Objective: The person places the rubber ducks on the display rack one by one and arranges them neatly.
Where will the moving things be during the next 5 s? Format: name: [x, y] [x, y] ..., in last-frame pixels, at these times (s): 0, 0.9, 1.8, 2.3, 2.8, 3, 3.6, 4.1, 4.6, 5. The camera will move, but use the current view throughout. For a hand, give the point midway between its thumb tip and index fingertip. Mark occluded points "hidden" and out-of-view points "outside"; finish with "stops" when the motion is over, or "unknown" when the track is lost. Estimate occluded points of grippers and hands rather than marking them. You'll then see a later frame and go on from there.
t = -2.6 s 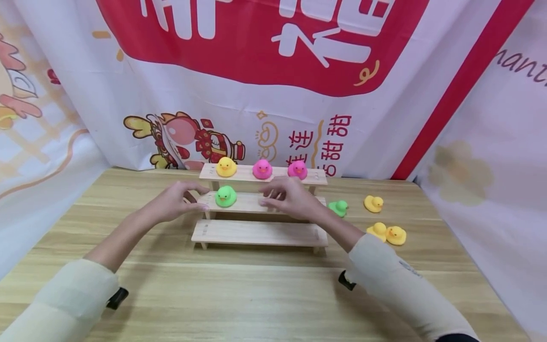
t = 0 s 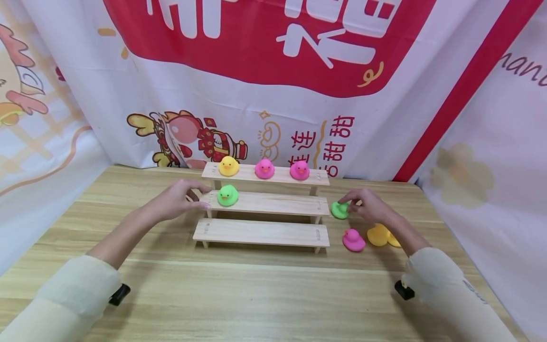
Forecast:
green rubber duck: [339, 210] [340, 210] [342, 204] [337, 202] [325, 207] [321, 208] [305, 206] [291, 207] [278, 204] [269, 202]
right hand: [339, 206] [333, 207] [334, 199] [331, 198] [319, 202] [314, 203] [299, 203] [286, 203] [273, 201] [264, 199]

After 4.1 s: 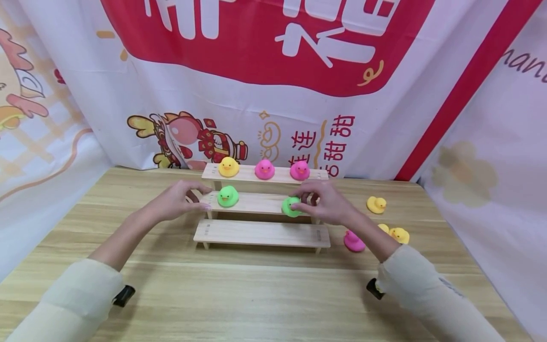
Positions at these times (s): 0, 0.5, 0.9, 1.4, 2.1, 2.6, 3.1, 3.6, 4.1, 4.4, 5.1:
green rubber duck: [291, 207] [278, 204] [269, 202] [264, 201] stops
right hand: [286, 203] [273, 201] [264, 199] [257, 198] [257, 198] [268, 198] [287, 200] [307, 201] [329, 203] [334, 211] [341, 228]

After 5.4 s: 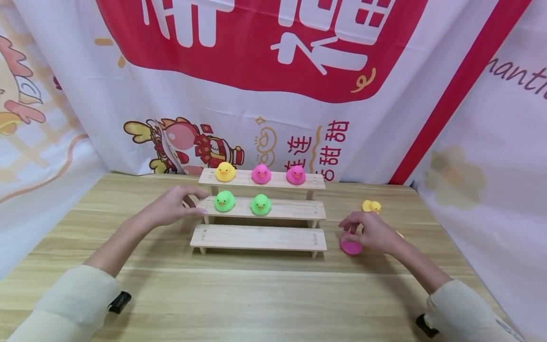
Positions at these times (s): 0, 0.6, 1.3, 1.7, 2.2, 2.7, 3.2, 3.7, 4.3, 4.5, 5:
pink rubber duck: [350, 244] [350, 243] [347, 229] [347, 226] [345, 224] [342, 221] [341, 215] [334, 207] [318, 205] [313, 205] [307, 205]
right hand: [338, 233] [338, 234] [341, 223] [341, 222] [340, 221] [336, 219] [334, 214] [328, 206] [313, 205] [309, 204] [302, 201]

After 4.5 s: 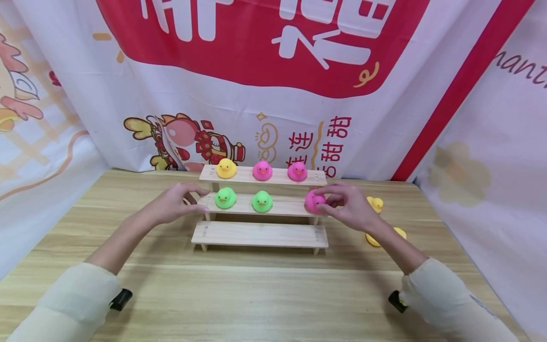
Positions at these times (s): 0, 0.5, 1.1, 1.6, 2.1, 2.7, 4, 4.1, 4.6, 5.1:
pink rubber duck: [315, 202] [308, 202] [302, 204] stops
right hand: [310, 202] [303, 198] [296, 198] [292, 199] [293, 199] [298, 199] [348, 208] [354, 209] [370, 218] [369, 227]

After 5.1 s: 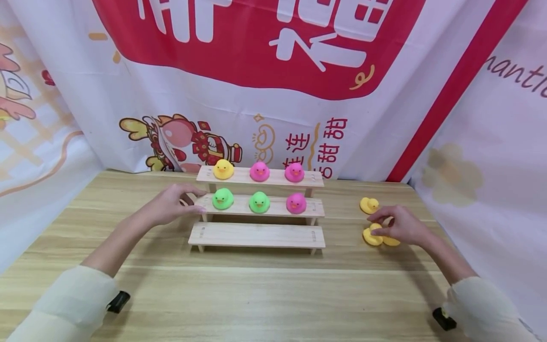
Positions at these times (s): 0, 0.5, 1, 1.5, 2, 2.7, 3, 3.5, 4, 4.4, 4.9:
yellow rubber duck: [373, 235] [374, 234] [367, 232] [364, 232] [357, 229] [346, 226] [344, 226] [337, 229] [329, 234] [321, 236] [309, 238]
right hand: [365, 227] [367, 229] [361, 229] [361, 228] [352, 224] [342, 223] [340, 224] [334, 228] [325, 232] [318, 233] [306, 234]

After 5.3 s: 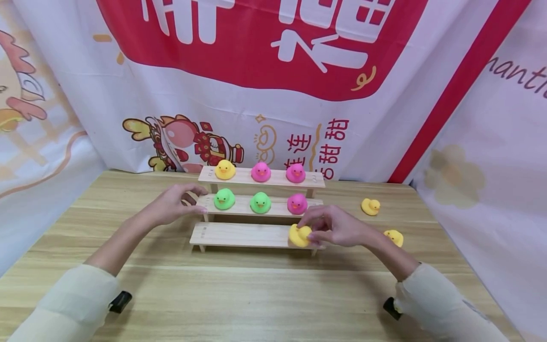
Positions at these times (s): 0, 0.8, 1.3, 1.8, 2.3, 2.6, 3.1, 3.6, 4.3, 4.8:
yellow rubber duck: [300, 236] [269, 237] [251, 237] [244, 235] [236, 235] [232, 235] [224, 236] [220, 233] stops
right hand: [298, 234] [266, 235] [249, 235] [241, 234] [231, 234] [225, 233] [217, 234] [212, 231] [211, 229] [217, 230]

